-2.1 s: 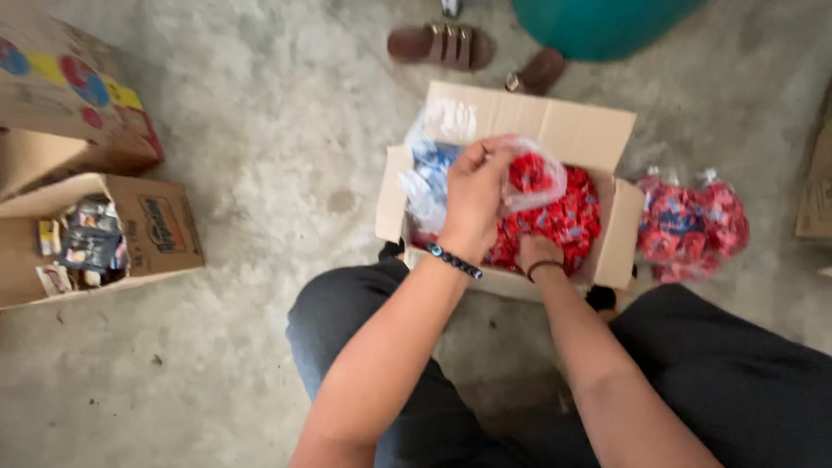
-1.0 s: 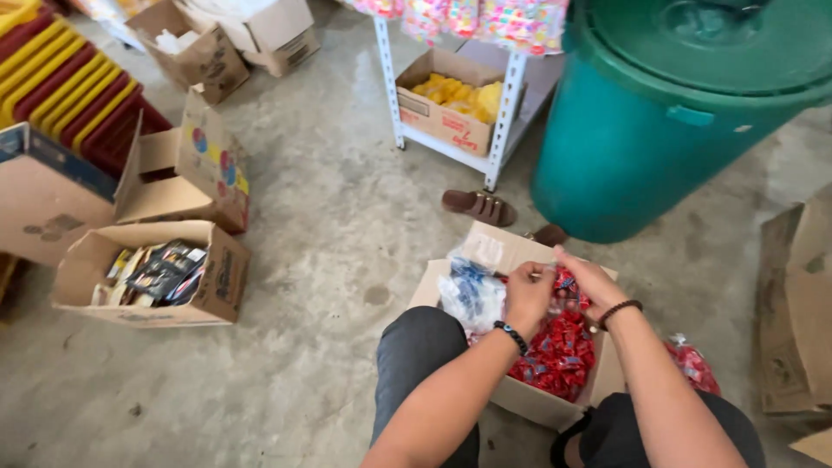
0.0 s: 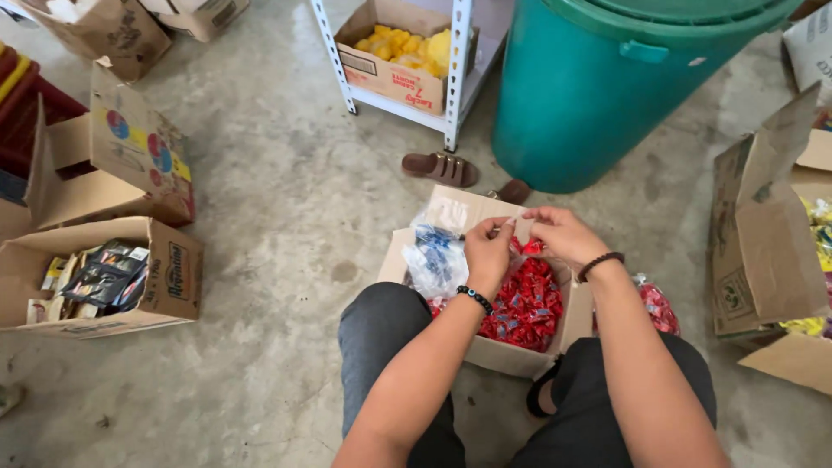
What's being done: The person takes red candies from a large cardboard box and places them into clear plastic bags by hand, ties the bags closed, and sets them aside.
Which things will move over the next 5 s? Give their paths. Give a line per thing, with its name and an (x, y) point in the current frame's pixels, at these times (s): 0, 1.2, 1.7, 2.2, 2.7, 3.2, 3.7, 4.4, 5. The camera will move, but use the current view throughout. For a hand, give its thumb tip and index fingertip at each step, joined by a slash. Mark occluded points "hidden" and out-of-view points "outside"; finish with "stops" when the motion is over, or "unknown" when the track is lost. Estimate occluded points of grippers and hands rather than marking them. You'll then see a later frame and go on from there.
clear plastic candy bag with blue lettering: (524, 244) (504, 245) (513, 250) (514, 243) (526, 239) (567, 232) (563, 264) (509, 206) (499, 203)
left hand: (512, 221)/(514, 224) (492, 201)/(491, 206) (507, 205)/(499, 207) (506, 198)/(512, 205) (523, 242)/(503, 179) (555, 291)/(549, 220) (562, 250)/(564, 241) (458, 195)/(476, 187) (442, 182)/(462, 160)
right hand: (534, 230)/(522, 219) (523, 238)/(522, 227) (566, 224)/(570, 218) (495, 267)/(510, 206) (540, 214)/(532, 204) (586, 189)/(577, 190) (573, 199)/(567, 197) (613, 172)/(625, 155) (559, 189)/(523, 197)

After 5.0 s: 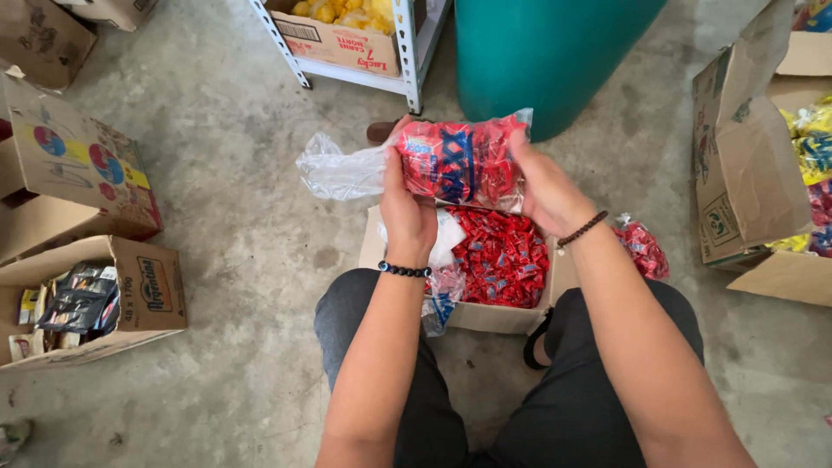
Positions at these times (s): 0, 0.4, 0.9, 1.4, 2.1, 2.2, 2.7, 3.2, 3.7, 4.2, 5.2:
clear plastic candy bag with blue lettering: (455, 161) (451, 163) (448, 162) (447, 168) (510, 194) (519, 193) (480, 186) (507, 195) (491, 228) (472, 249) (477, 195)
left hand: (389, 148)/(409, 119) (386, 145)/(406, 118) (384, 149)/(402, 128) (400, 142)/(417, 118) (516, 203)/(519, 179) (515, 201)/(516, 175) (486, 196)/(488, 184) (536, 220)/(521, 192) (509, 210)/(500, 176) (508, 196)/(491, 153) (468, 184)/(462, 186)
right hand: (516, 137)/(482, 150) (516, 144)/(489, 150) (496, 167)/(486, 147) (506, 158)/(506, 148) (513, 151)/(512, 143) (527, 147)/(523, 138) (584, 145)/(595, 130) (501, 185)/(494, 180) (476, 222)/(467, 205) (470, 236)/(453, 217) (497, 208)/(476, 160)

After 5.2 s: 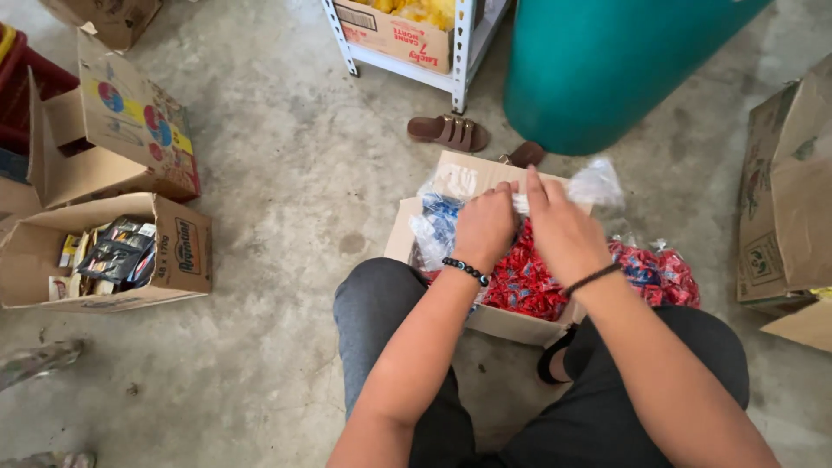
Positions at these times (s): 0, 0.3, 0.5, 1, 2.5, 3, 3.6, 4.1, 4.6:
clear plastic candy bag with blue lettering: (521, 208) (506, 202) (498, 195) (518, 198) (520, 199) (510, 222) (522, 249) (573, 310) (540, 211)
left hand: (512, 195)/(506, 197) (488, 188)/(483, 191) (477, 185)/(471, 192) (504, 184)/(494, 191) (498, 189)/(488, 194) (502, 214)/(499, 206) (538, 234)/(539, 224) (515, 250)/(522, 245) (528, 198)/(532, 189)
right hand: (543, 224)/(528, 173) (594, 200)/(594, 194) (723, 143)/(723, 135) (604, 176)/(601, 164) (607, 190)/(602, 180) (537, 224)/(535, 204) (587, 235)/(590, 258) (531, 274)/(519, 269) (543, 208)/(550, 197)

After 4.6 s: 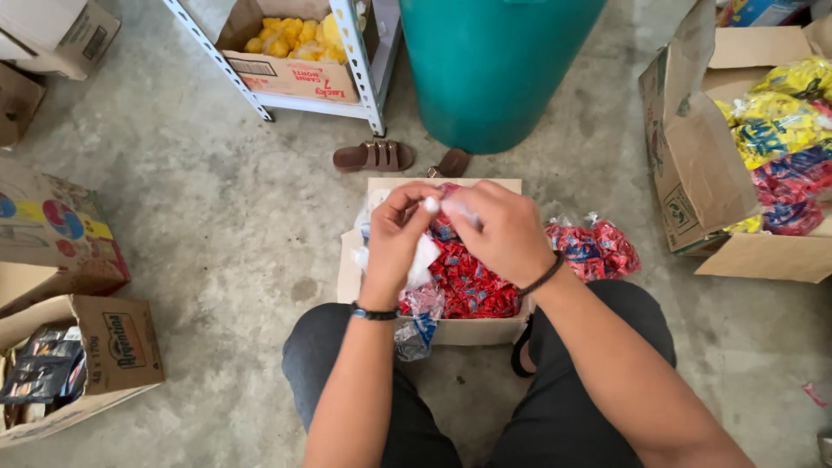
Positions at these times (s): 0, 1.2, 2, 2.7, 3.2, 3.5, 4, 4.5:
clear plastic candy bag with blue lettering: (449, 214) (442, 218) (455, 235) (423, 243) (459, 181) (468, 193) (485, 226) (630, 275)
clear plastic candy bag with blue lettering: (419, 324) (419, 324) (419, 324) (419, 324) (419, 324) (419, 324) (419, 324) (432, 335)
left hand: (437, 205)/(438, 195) (432, 201)/(432, 196) (444, 194)/(434, 186) (371, 182)/(380, 177) (440, 201)/(450, 191) (467, 218)/(462, 198) (472, 216)/(467, 212) (450, 306)/(444, 297)
right hand: (449, 212)/(452, 201) (445, 193)/(461, 183) (454, 183)/(467, 171) (451, 204)/(438, 211) (478, 203)/(476, 176) (501, 219)/(494, 205) (503, 232)/(497, 209) (633, 275)/(655, 255)

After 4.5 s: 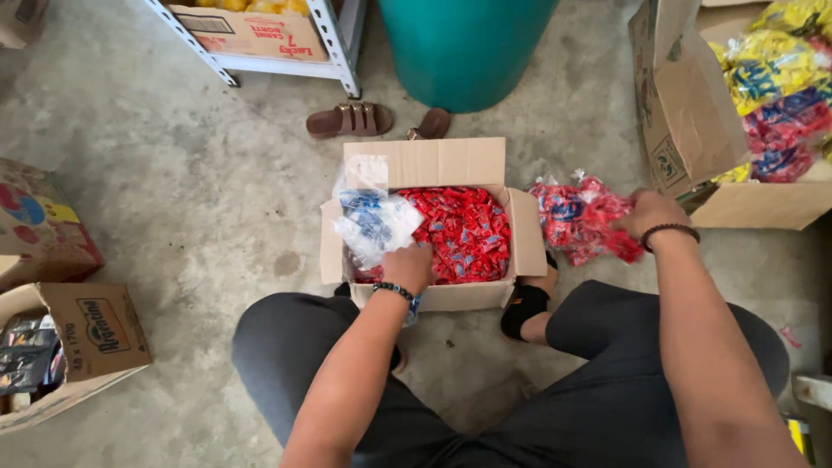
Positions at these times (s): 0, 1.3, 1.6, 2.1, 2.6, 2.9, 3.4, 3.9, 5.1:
clear plastic candy bag with blue lettering: (607, 224) (581, 199) stops
clear plastic candy bag with blue lettering: (411, 299) (418, 217) (436, 205) (406, 172) (398, 186) (371, 190) (352, 189) (359, 198) (364, 157)
left hand: (429, 268)/(422, 260) (376, 216)/(376, 191) (354, 204)/(347, 200) (299, 170)/(301, 167) (418, 172)/(424, 185) (362, 169)/(365, 170) (355, 170)/(354, 159) (361, 175)/(347, 172) (371, 179)/(355, 154)
right hand: (611, 223)/(632, 201) (479, 202)/(476, 197) (538, 161)/(531, 153) (541, 124)/(529, 99) (403, 149)/(412, 136) (400, 169)/(397, 145) (395, 167)/(379, 144) (391, 193)/(372, 161) (409, 178)/(397, 128)

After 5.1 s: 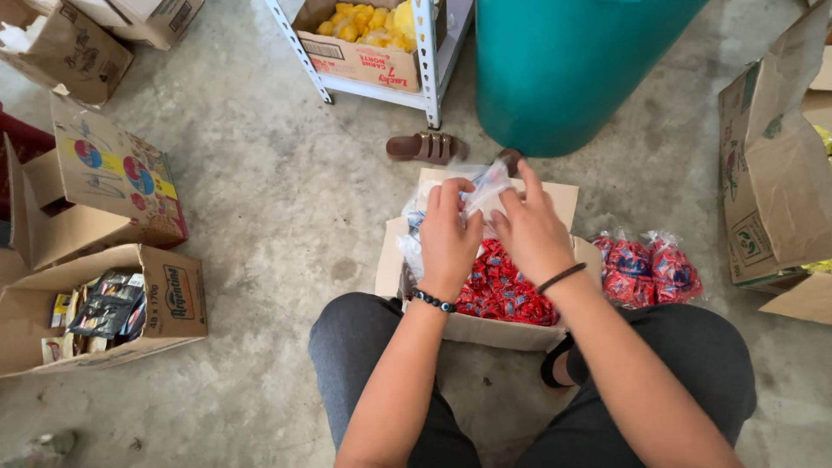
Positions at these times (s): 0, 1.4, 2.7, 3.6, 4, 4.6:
clear plastic candy bag with blue lettering: (481, 192) (500, 223) (462, 183) (476, 213) (480, 233) (489, 233)
handful of red wrapped candies: hidden hidden (509, 300) (501, 185) (485, 219) hidden
left hand: (472, 211)/(465, 186) (507, 231)/(504, 234) (476, 199)/(466, 201) (468, 208)/(462, 209) (462, 217)/(458, 218) (471, 220)/(469, 221)
right hand: (505, 217)/(506, 170) (519, 242)/(520, 224) (509, 316)/(499, 284) (508, 190)/(508, 170) (489, 215)/(486, 208) (507, 291)/(504, 290)

